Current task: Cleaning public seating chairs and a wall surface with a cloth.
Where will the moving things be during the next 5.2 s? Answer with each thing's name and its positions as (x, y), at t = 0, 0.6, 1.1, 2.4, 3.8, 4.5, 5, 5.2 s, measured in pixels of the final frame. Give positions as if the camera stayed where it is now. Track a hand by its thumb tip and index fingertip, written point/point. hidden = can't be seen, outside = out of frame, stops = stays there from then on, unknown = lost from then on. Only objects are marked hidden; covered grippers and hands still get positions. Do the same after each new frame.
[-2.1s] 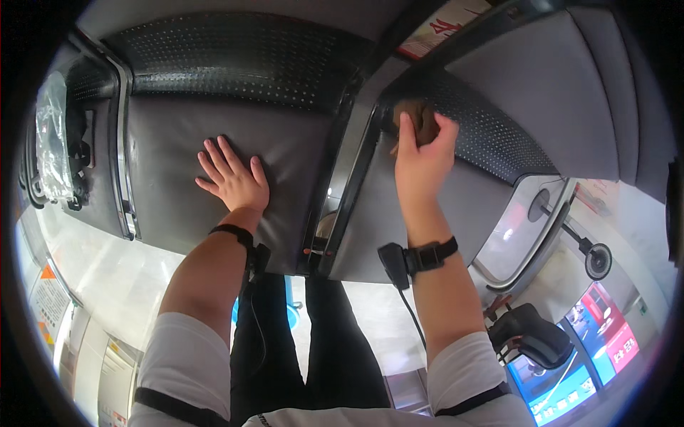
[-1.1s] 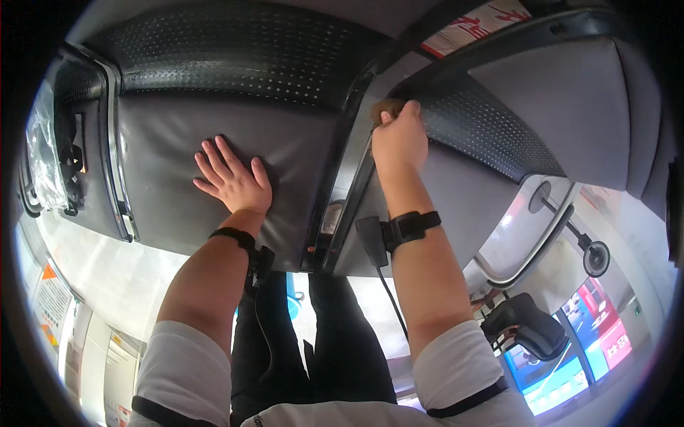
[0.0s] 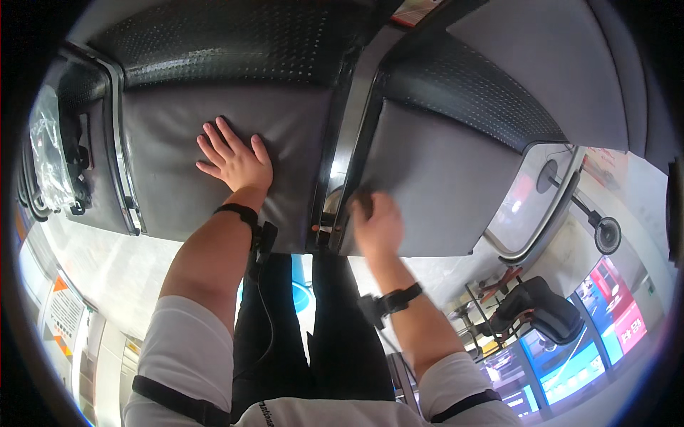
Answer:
brown cleaning cloth: (361, 203) (366, 148) (363, 214) (441, 135) (406, 139) (491, 199) (505, 180) (513, 155)
right hand: (357, 204)/(372, 197) (364, 162)/(371, 143) (363, 224)/(369, 209) (435, 155)/(443, 130) (392, 158)/(401, 129) (490, 199)/(504, 193) (503, 179)/(515, 173) (507, 158)/(519, 149)

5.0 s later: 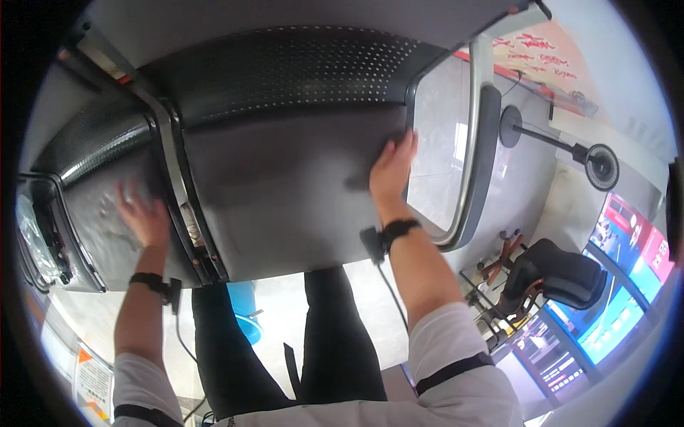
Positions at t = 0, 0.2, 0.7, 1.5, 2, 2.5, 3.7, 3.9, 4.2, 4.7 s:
brown cleaning cloth: (397, 144) (389, 109) (386, 242) (402, 253) (392, 222) (424, 117) (413, 145) (410, 179) (399, 235) (401, 281)
left hand: (154, 196)/(132, 175) (255, 194)/(254, 160) unknown
right hand: (392, 144)/(410, 130) (382, 115)/(396, 97) (379, 245)/(399, 237) (394, 249)/(413, 251) (387, 220)/(403, 213) (419, 114)/(432, 110) (412, 144)/(412, 141) (404, 186)/(405, 181) (393, 244)/(396, 236) (399, 278)/(403, 279)

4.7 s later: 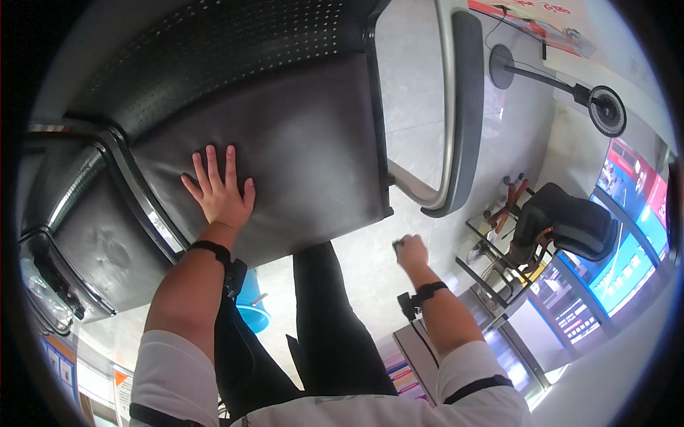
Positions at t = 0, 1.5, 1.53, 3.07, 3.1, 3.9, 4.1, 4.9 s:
brown cleaning cloth: (400, 246) (357, 44) (354, 44) (150, 115) (153, 113) (204, 65) (233, 62) (210, 54)
right hand: (398, 243)/(403, 243) (354, 44)/(367, 39) (349, 45)/(362, 40) (155, 122)/(161, 109) (157, 120)/(164, 107) (198, 68)/(209, 53) (228, 63)/(241, 47) (212, 60)/(217, 41)

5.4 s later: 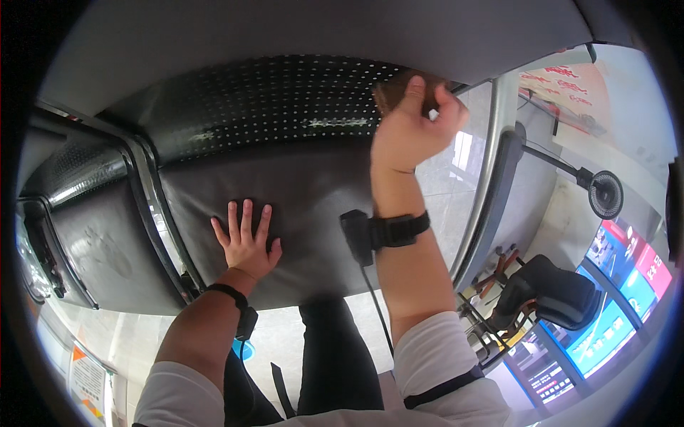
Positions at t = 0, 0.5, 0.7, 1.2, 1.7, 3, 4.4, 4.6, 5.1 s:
brown cleaning cloth: (406, 95) (378, 115) (435, 109) (210, 92) (159, 126) (249, 118) (393, 187) (253, 222) (390, 237)
left hand: (274, 239)/(268, 206) (267, 237)/(260, 203) (274, 237)/(268, 203) (269, 257)/(264, 224) (132, 226)/(143, 250) (132, 221)/(142, 247) (131, 214)/(141, 241) (128, 219)/(139, 240) (163, 256)/(169, 257)
right hand: (419, 83)/(433, 88) (382, 110)/(398, 101) (444, 102)/(461, 106) (200, 84)/(220, 76) (167, 137)/(154, 126) (256, 130)/(251, 103) (393, 197)/(398, 180) (245, 245)/(241, 223) (396, 240)/(400, 225)

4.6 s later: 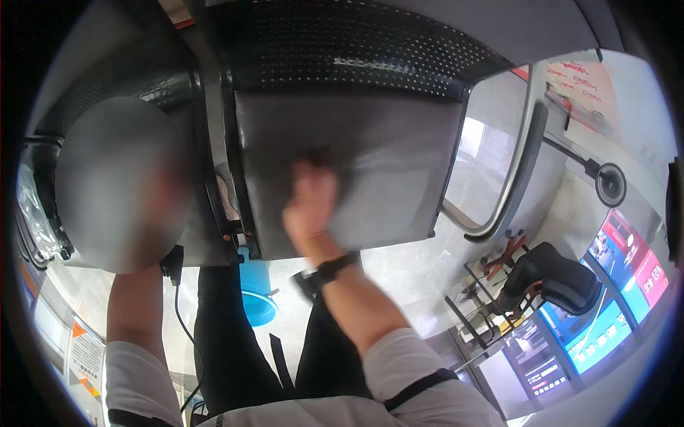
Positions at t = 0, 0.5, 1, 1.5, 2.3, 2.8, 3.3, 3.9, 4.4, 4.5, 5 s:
brown cleaning cloth: (314, 163) (439, 188) (275, 197) (446, 199) (404, 244) (321, 219) (395, 238) (255, 256) (305, 136) (281, 109) (242, 135)
left hand: (166, 159)/(175, 183) (205, 198)/(211, 199) (238, 187)/(245, 191) (252, 208)/(256, 211) (240, 210)/(245, 212) (237, 211)/(242, 214) (229, 217)/(235, 219) (245, 224)/(250, 226) (215, 225)/(213, 216) (201, 223)/(196, 208) (200, 230)/(194, 199)
right hand: (302, 187)/(302, 163) (443, 192)/(448, 178) (278, 213)/(269, 190) (448, 206)/(456, 191) (403, 249)/(410, 230) (310, 242)/(312, 216) (398, 247)/(398, 229) (267, 271)/(253, 257) (320, 139)/(306, 119) (293, 110)/(281, 90) (246, 151)/(236, 127)

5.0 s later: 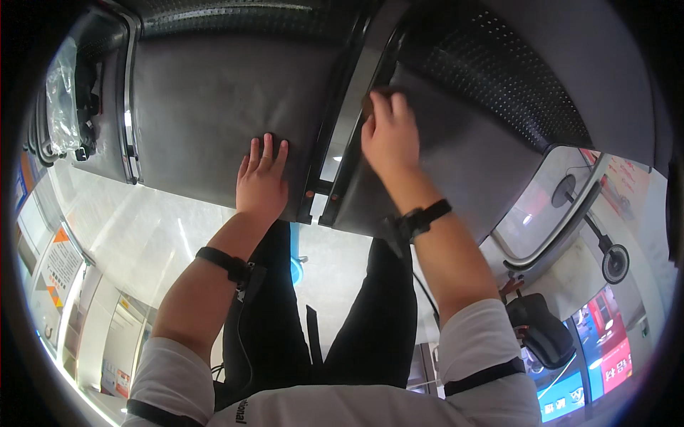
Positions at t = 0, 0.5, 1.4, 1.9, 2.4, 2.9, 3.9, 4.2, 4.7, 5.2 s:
brown cleaning cloth: (375, 104) (336, 218) (454, 255) (479, 225) (641, 171) (633, 102) (533, 221) (612, 186) (598, 154) (603, 154)
left hand: (277, 177)/(285, 143) (278, 172)/(283, 140) (270, 170)/(273, 135) (321, 159)/(317, 126) (360, 184)/(381, 142) (358, 181)/(380, 142) (492, 180)/(481, 165) (425, 139)/(410, 170) (417, 136)/(400, 168) (417, 139)/(400, 169)
right hand: (371, 120)/(374, 93) (331, 236)/(333, 215) (453, 257)/(461, 251) (478, 225)/(490, 213) (642, 172)/(649, 176) (624, 99)/(637, 100) (546, 220)/(543, 208) (613, 182)/(618, 183) (601, 149)/(602, 151) (598, 147)/(607, 154)

